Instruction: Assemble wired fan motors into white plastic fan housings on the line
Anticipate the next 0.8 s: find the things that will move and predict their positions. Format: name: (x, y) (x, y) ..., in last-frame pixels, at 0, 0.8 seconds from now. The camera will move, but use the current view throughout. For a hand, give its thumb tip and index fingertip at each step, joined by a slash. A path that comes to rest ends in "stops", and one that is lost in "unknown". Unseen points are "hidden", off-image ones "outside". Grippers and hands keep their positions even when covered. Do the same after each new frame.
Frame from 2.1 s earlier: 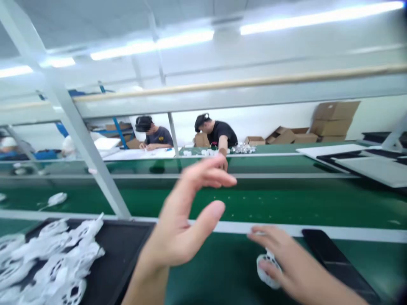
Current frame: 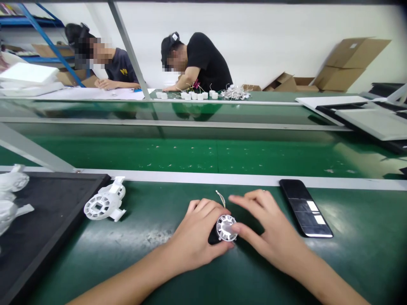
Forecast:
left hand: (232, 247)/(233, 215) (224, 241)/(225, 192)
right hand: (236, 220)/(232, 201) (228, 237)/(223, 209)

